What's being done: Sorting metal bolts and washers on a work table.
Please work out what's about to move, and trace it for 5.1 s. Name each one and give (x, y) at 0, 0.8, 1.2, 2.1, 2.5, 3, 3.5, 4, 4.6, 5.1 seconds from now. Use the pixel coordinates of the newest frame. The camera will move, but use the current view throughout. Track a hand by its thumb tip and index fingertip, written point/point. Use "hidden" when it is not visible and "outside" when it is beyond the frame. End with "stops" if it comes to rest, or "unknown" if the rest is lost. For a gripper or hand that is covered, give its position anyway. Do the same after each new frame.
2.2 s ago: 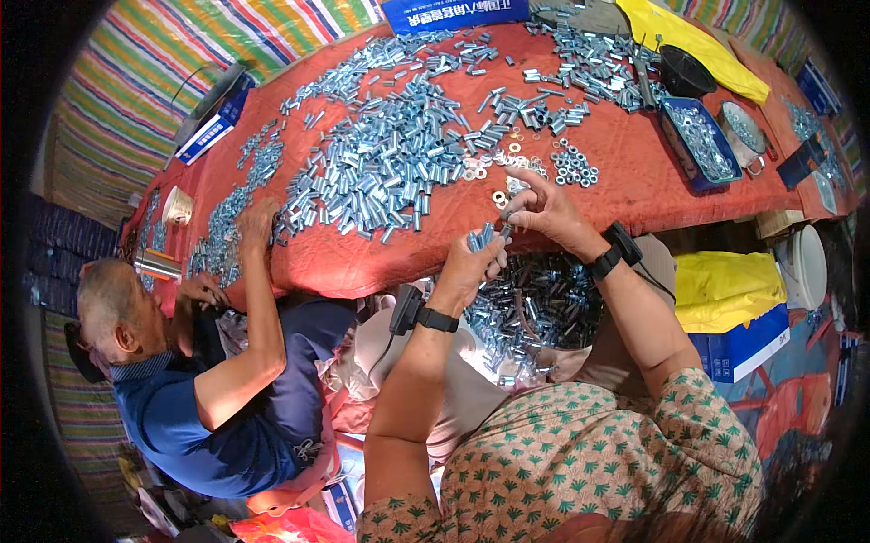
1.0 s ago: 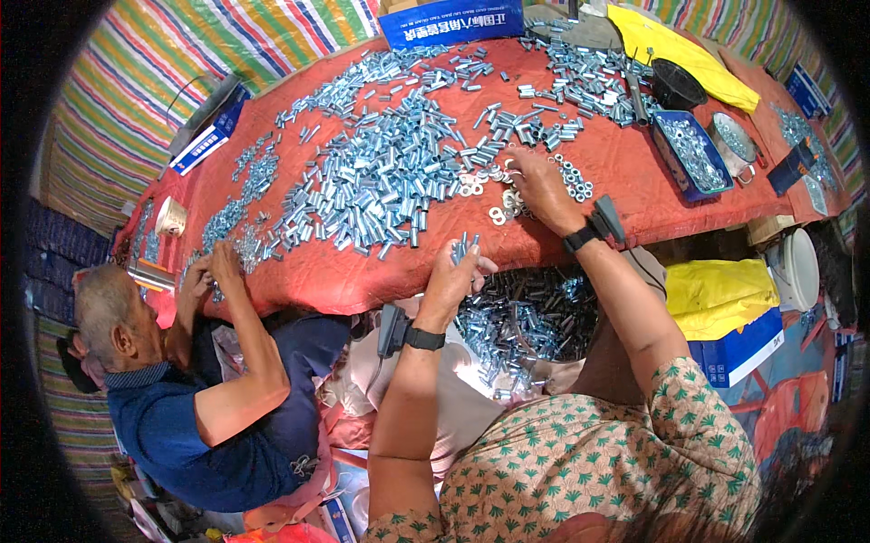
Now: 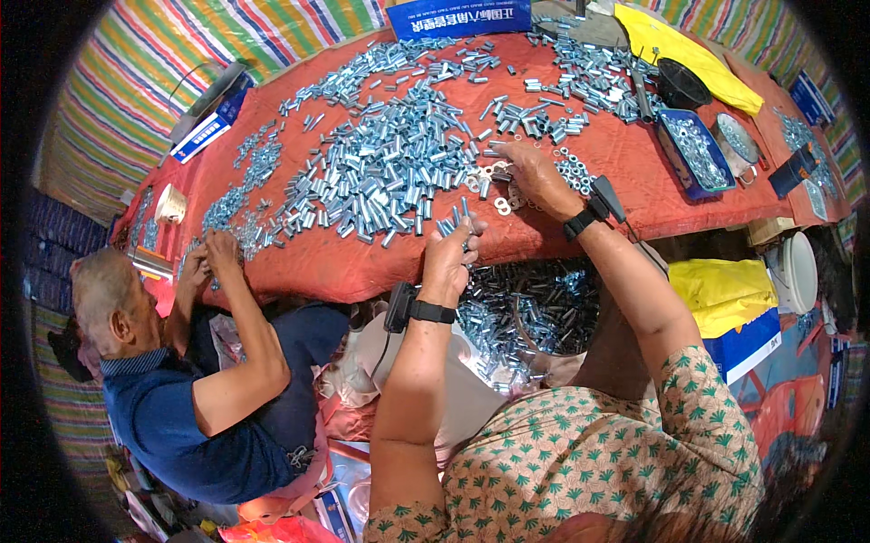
bunch of metal bolts: (449, 224) (473, 230) (477, 230) (472, 227) (469, 230) (476, 227) (497, 231) (492, 234) (486, 231) (498, 235)
metal anchor bolt: (466, 212) (499, 215) (502, 218) (497, 214) (494, 217) (501, 215) (523, 221) (516, 229) (512, 218) (524, 222)
left hand: (468, 217)/(472, 217) (493, 225)/(498, 230) (498, 224)/(504, 230) (494, 221)/(500, 229) (490, 220)/(497, 225) (497, 221)/(501, 228) (518, 227)/(523, 235) (513, 228)/(519, 236) (509, 225)/(513, 231) (520, 230)/(524, 238)
right hand: (506, 167)/(494, 148) (515, 192)/(507, 181) (508, 215)/(504, 216) (511, 194)/(506, 187) (507, 209)/(506, 202) (564, 200)/(564, 194) (551, 205)/(552, 201) (527, 210)/(525, 208) (562, 195)/(558, 193) (564, 190)/(562, 187)

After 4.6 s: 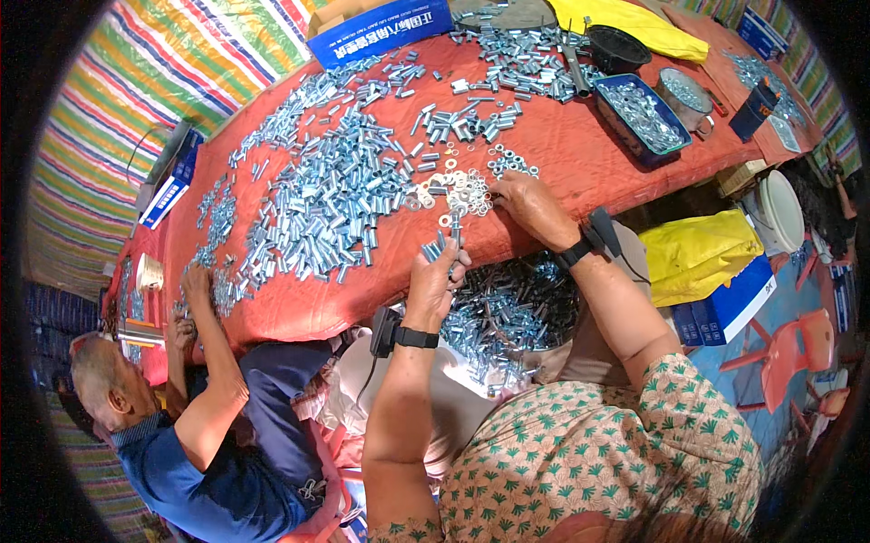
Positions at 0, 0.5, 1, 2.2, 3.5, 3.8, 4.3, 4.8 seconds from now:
bunch of metal bolts: (432, 248) (444, 250) (439, 251) (436, 259) (426, 270) (424, 277) (422, 294) (426, 304)
metal anchor bolt: (455, 229) (468, 232) (462, 232) (463, 255) (458, 258) (455, 265) (452, 284) (453, 302)
left hand: (453, 238)/(460, 242) (464, 241)/(472, 247) (460, 241)/(467, 246) (460, 257)/(468, 261) (451, 268)/(461, 272) (447, 273)/(457, 280) (444, 293)/(445, 301) (450, 305)/(450, 312)
right hand: (503, 194)/(499, 193) (506, 188)/(503, 185) (471, 217)/(471, 214) (467, 238)/(446, 186) (460, 234)/(454, 191) (467, 254)/(456, 209) (461, 283)/(447, 230) (463, 297)/(450, 239)

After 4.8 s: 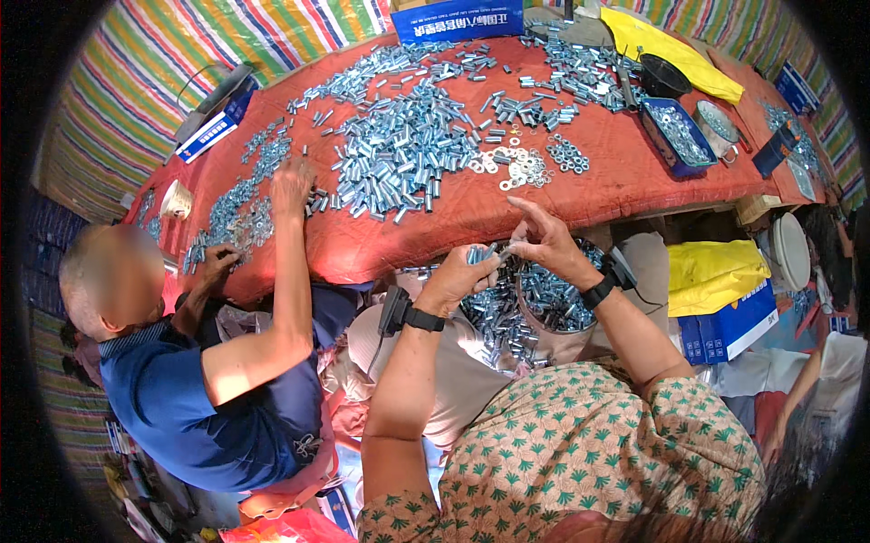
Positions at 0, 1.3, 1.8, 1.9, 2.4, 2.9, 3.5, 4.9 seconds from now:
bunch of metal bolts: (477, 254) (441, 223) (457, 223) (458, 224) (443, 222) (450, 222) (461, 224) (476, 223)
metal anchor bolt: hidden (459, 208) (479, 205) (480, 209) (468, 206) (472, 206) (483, 213) (501, 208)
left hand: (500, 257)/(498, 265) (458, 213)/(465, 213) (477, 217)/(483, 217) (479, 220)/(485, 221) (465, 212)/(471, 220) (468, 211)/(474, 218) (482, 214)/(487, 222) (497, 215)/(501, 222)
right hand: (514, 252)/(511, 198) (478, 161)/(476, 135) (487, 197)/(478, 168) (487, 208)/(477, 178) (512, 170)/(509, 147) (497, 178)/(487, 156) (491, 195)/(486, 190) (554, 173)/(553, 169)

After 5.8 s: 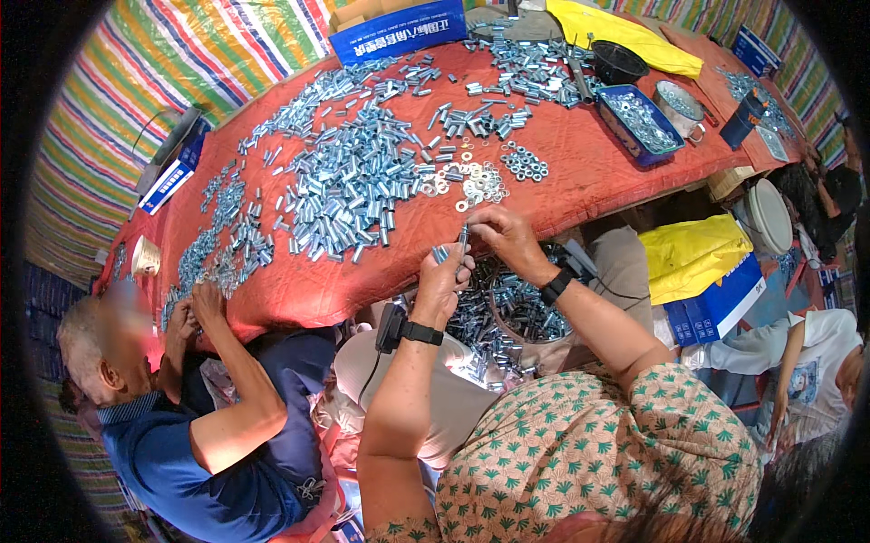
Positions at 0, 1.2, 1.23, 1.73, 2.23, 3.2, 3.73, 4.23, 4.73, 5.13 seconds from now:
bunch of metal bolts: (440, 254) (448, 253) (449, 253) (446, 255) (450, 257) (414, 254) (423, 250) (440, 251) (440, 255) (419, 247)
left hand: (461, 241)/(466, 247) (468, 244)/(474, 251) (469, 245)/(475, 252) (468, 246)/(470, 253) (470, 250)/(473, 258) (431, 247)/(438, 246) (437, 242)/(443, 238) (459, 253)/(462, 253) (459, 244)/(472, 249) (439, 240)/(449, 241)
right hand: (479, 222)/(477, 219) (485, 226)/(468, 202) (486, 228)/(469, 203) (472, 227)/(463, 186) (474, 230)/(468, 192) (480, 184)/(482, 159) (446, 157)/(434, 141) (457, 229)/(439, 185) (463, 256)/(438, 213) (459, 215)/(447, 180)

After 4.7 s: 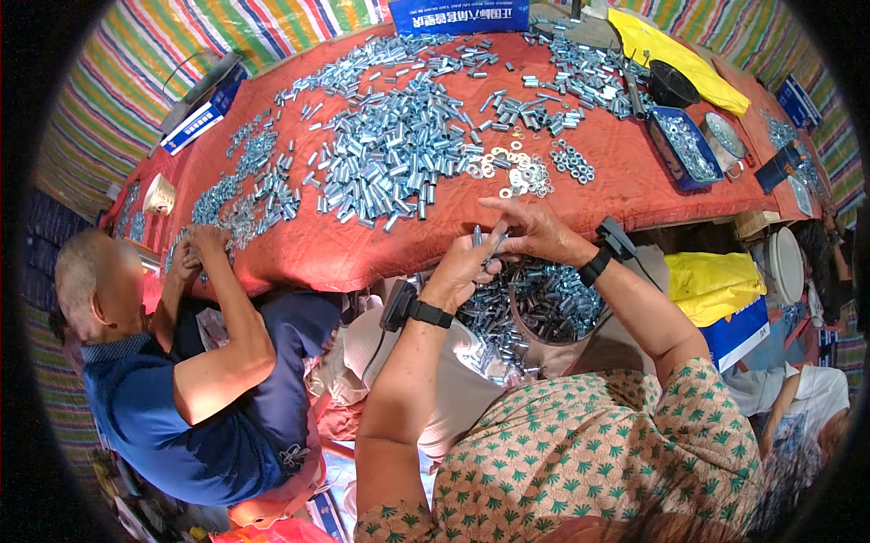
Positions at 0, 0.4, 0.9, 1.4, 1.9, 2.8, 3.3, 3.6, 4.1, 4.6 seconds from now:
bunch of metal bolts: (477, 238) (456, 227) (448, 223) (451, 225) (456, 231) (466, 227) stops
metal anchor bolt: (495, 244) (479, 222) (468, 220) (473, 222) (478, 233) (491, 226) (490, 233) (490, 225) (494, 226) (498, 225)
left hand: (499, 230)/(510, 237) (478, 222)/(487, 225) (466, 215)/(474, 218) (466, 214)/(477, 221) (474, 222)/(479, 228) (485, 222)/(490, 227) (488, 224)/(493, 228) (481, 221)/(488, 224) (486, 219)/(494, 226) (489, 221)/(495, 232)
right hand: (500, 243)/(484, 195) (503, 201)/(497, 164) (504, 162)/(499, 138) (509, 186)/(495, 162) (486, 219)/(477, 193) (537, 187)/(530, 165) (506, 229)/(497, 207) (530, 215)/(523, 193) (571, 172)/(565, 156) (510, 222)/(501, 191)

